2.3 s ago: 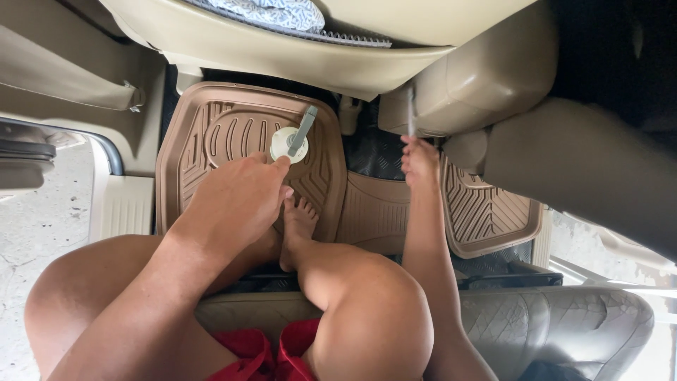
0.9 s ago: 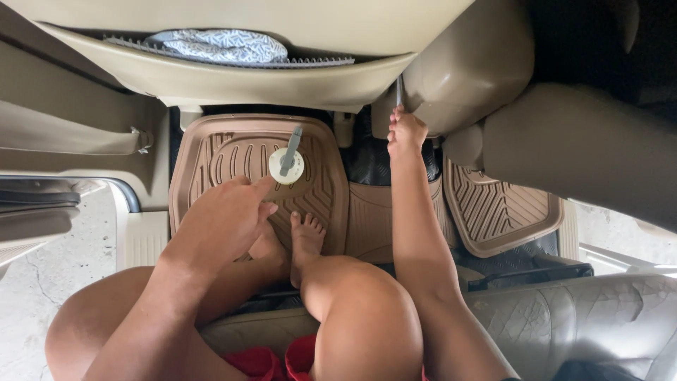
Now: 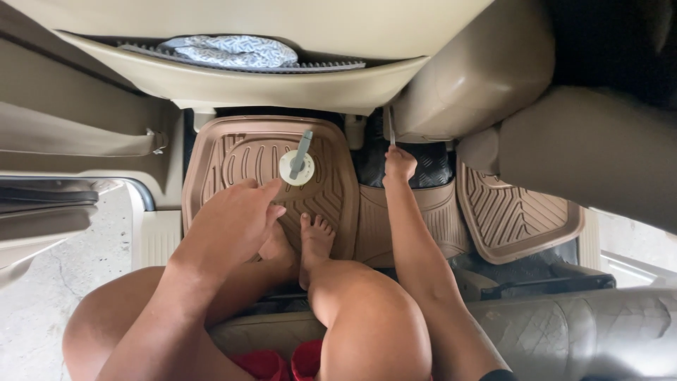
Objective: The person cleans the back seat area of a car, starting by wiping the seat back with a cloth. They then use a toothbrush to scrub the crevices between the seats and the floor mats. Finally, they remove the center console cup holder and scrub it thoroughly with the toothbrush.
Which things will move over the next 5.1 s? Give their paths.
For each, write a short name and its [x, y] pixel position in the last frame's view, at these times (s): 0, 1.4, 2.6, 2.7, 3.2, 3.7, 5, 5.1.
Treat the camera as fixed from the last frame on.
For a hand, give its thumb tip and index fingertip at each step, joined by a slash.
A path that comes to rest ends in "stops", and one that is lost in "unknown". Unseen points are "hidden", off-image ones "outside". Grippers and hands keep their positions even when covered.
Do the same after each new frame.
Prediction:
white toothbrush: [391, 129] [404, 130] [401, 153] [406, 143] [401, 132] [387, 138] [426, 126] [412, 142]
right hand: [392, 148]/[388, 149] [404, 151]/[403, 148] [406, 174]/[403, 174] [413, 166]/[409, 164] [405, 155]/[402, 153] [391, 155]/[388, 157] [428, 156]/[423, 152] [420, 168]/[414, 166]

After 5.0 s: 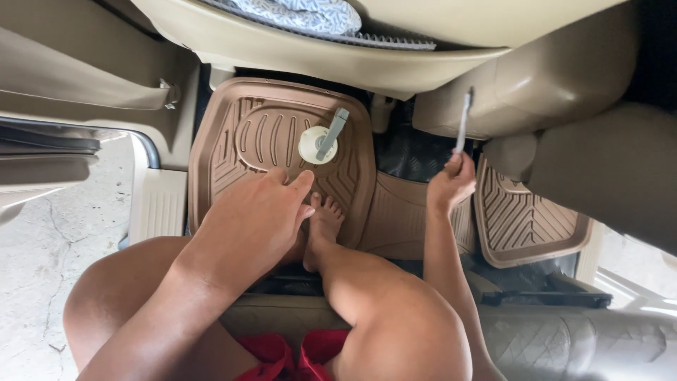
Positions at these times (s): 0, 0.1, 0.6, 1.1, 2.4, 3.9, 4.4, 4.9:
white toothbrush: [463, 125] [443, 139] [452, 133] [482, 109] [430, 140] [470, 161] [463, 123] [433, 157]
left hand: [301, 210]/[304, 187] [301, 209]/[305, 189] [299, 208]/[302, 190] [300, 213]/[303, 193] [308, 210]/[308, 177] [450, 175]/[437, 176] [433, 133]/[439, 135] [411, 170]/[404, 170]
right hand: [459, 158]/[455, 152] [446, 168]/[440, 164] [454, 162]/[445, 164] [472, 146]/[467, 146] [433, 162]/[432, 160] [565, 227]/[557, 222] [574, 232]/[561, 221] [543, 227]/[531, 227]

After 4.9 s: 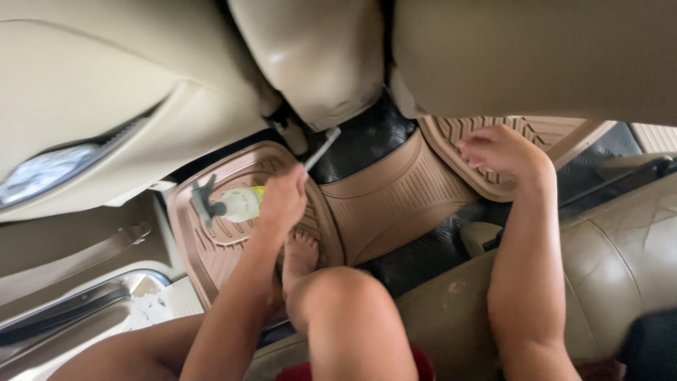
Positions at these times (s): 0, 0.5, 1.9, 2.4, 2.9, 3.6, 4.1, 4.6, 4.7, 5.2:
white toothbrush: [319, 152] [177, 218] [225, 264] [234, 258] [229, 253] [262, 195] [350, 117] [353, 121] [354, 123] [360, 116]
spray bottle with grey trigger: [235, 205] [235, 205] [298, 198] [291, 209] [277, 211] [261, 193] stops
left hand: [304, 178]/[303, 180] [170, 246]/[170, 236] [215, 282]/[213, 257] [231, 276]/[229, 254] [216, 268]/[219, 249] [244, 225]/[249, 219] [335, 135]/[329, 141] [338, 139]/[333, 139] [339, 139]/[335, 145] [347, 136]/[343, 137]
right hand: [461, 148]/[460, 152] [358, 148]/[365, 154] [316, 179]/[338, 162] [295, 191]/[312, 171] [256, 200]/[269, 173] [295, 211]/[291, 183] [422, 167]/[424, 171] [435, 158]/[429, 159] [433, 157]/[431, 159] [431, 152]/[432, 154]

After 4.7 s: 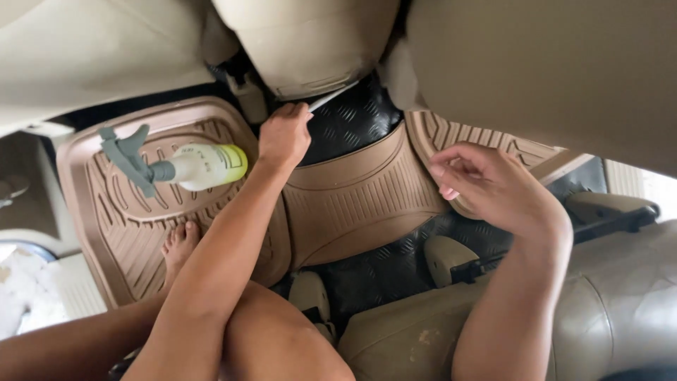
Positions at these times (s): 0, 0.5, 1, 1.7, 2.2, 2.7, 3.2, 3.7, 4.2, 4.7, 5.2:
white toothbrush: [331, 96] [340, 89] [349, 83] [340, 97] [335, 96] [344, 93] [329, 99] [341, 85] [349, 79] stops
left hand: [308, 114]/[302, 121] [319, 112]/[314, 111] [326, 105]/[319, 107] [321, 117]/[317, 123] [314, 119]/[313, 118] [324, 114]/[322, 112] [308, 117]/[305, 119] [315, 107]/[312, 108] [323, 104]/[318, 103] [330, 104]/[325, 104] [333, 106]/[326, 112]
right hand: [435, 171]/[429, 170] [434, 163]/[431, 163] [431, 159]/[428, 147] [428, 157]/[427, 135] [427, 155]/[428, 133] [428, 156]/[430, 135] [429, 155]/[432, 130] [428, 155]/[432, 131] [426, 153]/[429, 130] [432, 159]/[429, 133] [435, 156]/[431, 134]

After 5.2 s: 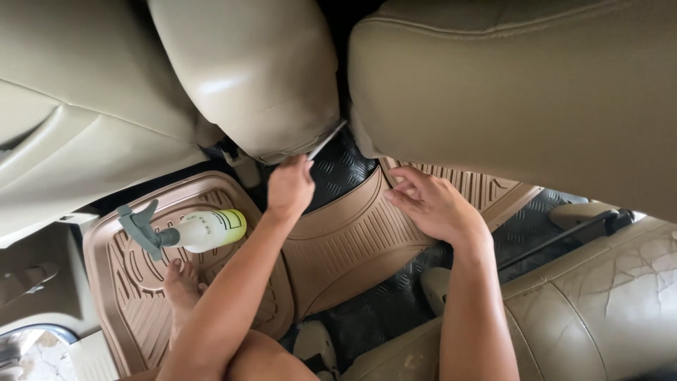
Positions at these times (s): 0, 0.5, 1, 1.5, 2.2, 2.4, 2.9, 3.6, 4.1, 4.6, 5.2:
white toothbrush: [325, 142] [301, 158] [304, 159] [275, 163] [306, 152] [326, 140] [259, 164] [248, 171] [258, 174] [263, 175] [269, 170]
left hand: [312, 164]/[308, 170] [288, 183]/[289, 191] [291, 186]/[295, 183] [253, 182]/[254, 177] [290, 176]/[289, 178] [312, 160]/[308, 165] [237, 181]/[233, 188] [221, 192]/[229, 188] [234, 195]/[240, 186] [239, 196]/[244, 183] [251, 187]/[248, 183]

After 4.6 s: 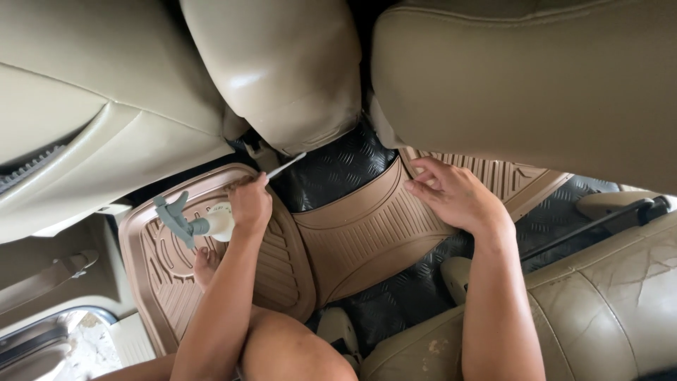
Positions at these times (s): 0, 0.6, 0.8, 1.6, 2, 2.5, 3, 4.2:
white toothbrush: [284, 167] [290, 162] [298, 166] [309, 155] [315, 153] [319, 150] [328, 153] [290, 168]
left hand: [261, 188]/[266, 175] [273, 179]/[270, 175] [284, 184]/[281, 184] [294, 174]/[289, 168] [299, 171]/[296, 167] [303, 168]/[300, 163] [314, 169]/[310, 172] [275, 195]/[276, 204]

